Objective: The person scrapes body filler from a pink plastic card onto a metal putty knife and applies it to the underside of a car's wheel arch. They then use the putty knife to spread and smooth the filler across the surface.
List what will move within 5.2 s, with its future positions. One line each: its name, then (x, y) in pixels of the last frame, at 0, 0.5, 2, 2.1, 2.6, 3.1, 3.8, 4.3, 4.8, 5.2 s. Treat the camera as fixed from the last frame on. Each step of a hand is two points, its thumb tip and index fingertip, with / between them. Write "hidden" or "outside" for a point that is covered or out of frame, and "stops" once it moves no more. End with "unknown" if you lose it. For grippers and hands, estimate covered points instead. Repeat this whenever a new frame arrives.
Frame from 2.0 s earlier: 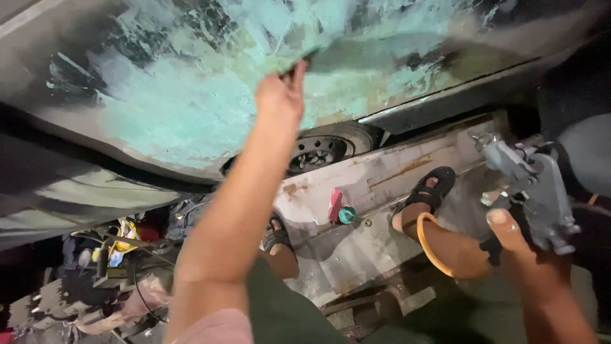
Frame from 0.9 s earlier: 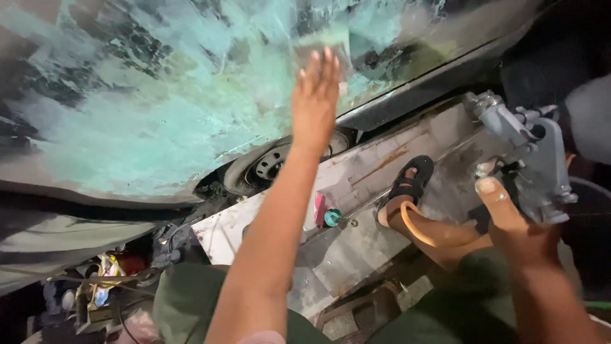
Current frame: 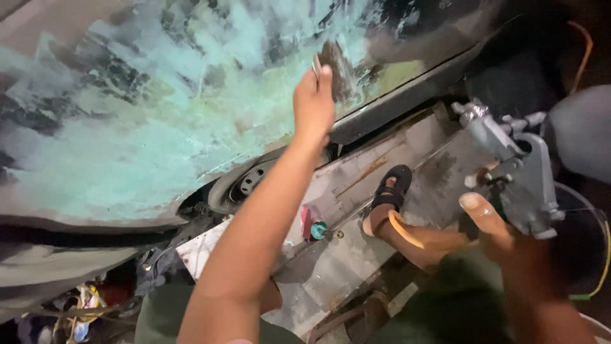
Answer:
metal putty knife: (333, 73) (338, 105) (52, 216) (56, 214) (109, 186) (172, 158) (61, 233) (198, 178) (101, 202) (197, 161)
gray paint spray gun with cup: (525, 162) (520, 172) (282, 209) (245, 216) (302, 156) (333, 176) (347, 185) (348, 197) (298, 194) (396, 123)
left hand: (324, 67)/(330, 87) (320, 113)/(317, 115) (74, 230)/(44, 227) (81, 226)/(53, 229) (121, 201)/(112, 193) (195, 162)/(164, 154) (68, 244)/(77, 231) (221, 185)/(196, 179) (130, 204)/(97, 209) (225, 168)/(199, 163)
right hand: (471, 195)/(483, 175) (473, 203)/(477, 191) (235, 263)/(260, 237) (209, 268)/(229, 235) (281, 197)/(300, 198) (316, 206)/(320, 199) (333, 208)/(335, 209) (340, 229)/(342, 194) (283, 241)/(291, 214) (369, 153)/(374, 120)

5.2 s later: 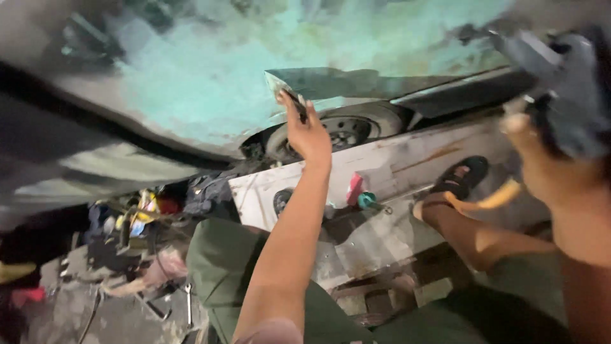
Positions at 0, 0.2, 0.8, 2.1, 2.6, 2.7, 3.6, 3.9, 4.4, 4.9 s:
metal putty knife: (284, 92) (255, 120) (316, 79) (272, 128) (345, 103) (369, 100) (302, 100) (337, 104) (303, 105) (270, 105)
gray paint spray gun with cup: (563, 86) (562, 88) (608, 114) (580, 124) (582, 134) (584, 133) (558, 137) (510, 161) (444, 185) (443, 188)
left hand: (309, 105)/(285, 94) (272, 121)/(264, 117) (340, 86)/(329, 77) (293, 145)/(268, 137) (366, 121)/(342, 105) (382, 129)/(367, 105) (329, 114)/(301, 102) (348, 129)/(331, 110) (303, 115)/(296, 107) (274, 106)/(268, 109)
right hand: (505, 118)/(529, 77) (501, 119)/(552, 48) (535, 153)/(563, 136) (529, 161)/(557, 134) (530, 177)/(559, 149) (532, 174)/(556, 144) (520, 181)/(540, 169) (461, 190)/(520, 146) (406, 214)/(427, 167) (402, 213)/(415, 202)

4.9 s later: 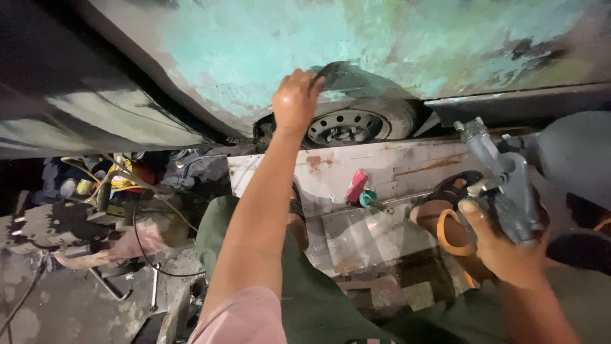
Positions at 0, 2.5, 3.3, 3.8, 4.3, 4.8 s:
metal putty knife: (317, 78) (353, 75) (336, 99) (335, 78) (450, 49) (487, 84)
gray paint spray gun with cup: (517, 182) (504, 187) (528, 71) (527, 43) outside outside
left hand: (322, 80)/(313, 82) (342, 93)/(348, 81) (332, 101)/(329, 106) (321, 81)/(326, 83) (439, 60)/(435, 68) (489, 81)/(466, 92)
right hand: (467, 203)/(481, 194) (464, 208)/(470, 203) (466, 120)/(528, 91) (448, 83)/(481, 80) (534, 94)/(561, 98) (605, 114)/outside

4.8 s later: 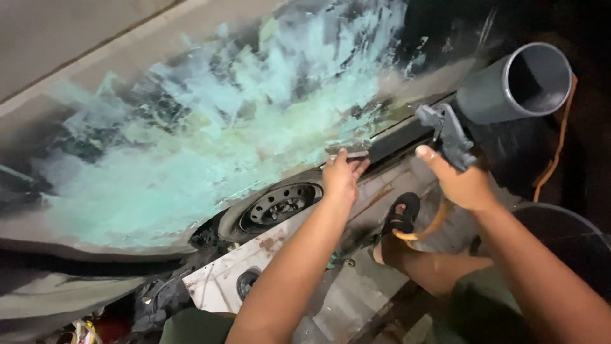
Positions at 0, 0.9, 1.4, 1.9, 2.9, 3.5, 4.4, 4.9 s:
metal putty knife: (347, 149) (374, 140) (411, 75) (256, 229) (133, 248) (109, 255) (189, 243) (197, 237)
gray paint spray gun with cup: (460, 124) (479, 167) (485, 177) (421, 221) (329, 242) (330, 244) (341, 249) (334, 255)
left hand: (343, 150)/(340, 158) (374, 140)/(366, 150) (410, 93)/(414, 95) (268, 240)/(267, 244) (129, 247)/(130, 263) (137, 273)/(112, 262) (204, 278)/(198, 257) (196, 240)/(195, 239)
right hand: (419, 154)/(440, 150) (436, 186)/(446, 186) (447, 201)/(450, 198) (391, 248)/(396, 233) (317, 277)/(321, 262) (322, 281)/(318, 264) (332, 282)/(332, 268) (326, 290)/(327, 284)

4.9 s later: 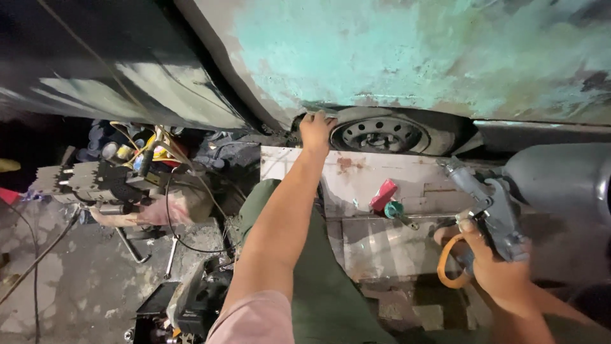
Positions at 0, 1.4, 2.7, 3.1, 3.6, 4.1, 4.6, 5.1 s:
metal putty knife: (320, 112) (374, 127) (572, 79) (494, 107) (409, 138) (359, 106) (321, 50) outside
gray paint spray gun with cup: (500, 203) outside outside outside outside (578, 202) (564, 175) (509, 171)
left hand: (321, 113)/(314, 112) (367, 123)/(362, 120) (552, 100)/(542, 108) outside (399, 135)/(381, 136) (354, 108)/(348, 114) (302, 71)/(309, 75) (225, 34)/outside
right hand: (464, 227)/(466, 223) outside outside outside (596, 233)/outside (531, 208)/(555, 179) (512, 191)/(525, 179) (470, 189)/(480, 178)

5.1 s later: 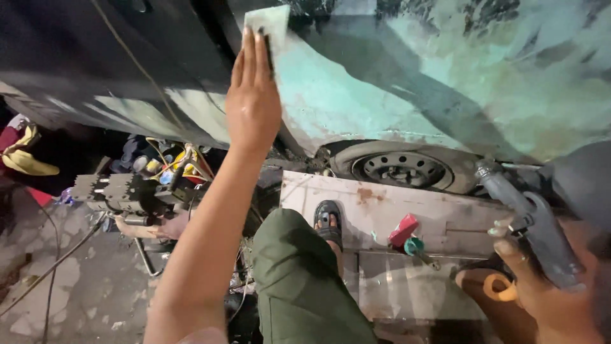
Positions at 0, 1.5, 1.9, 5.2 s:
metal putty knife: (267, 31) (291, 71) (309, 92) (331, 117)
gray paint spray gun with cup: (542, 222) hidden (533, 219) (558, 220)
left hand: (267, 74)/(256, 39) (301, 97)/(287, 74) (323, 119)/(311, 92) (320, 143)/(336, 114)

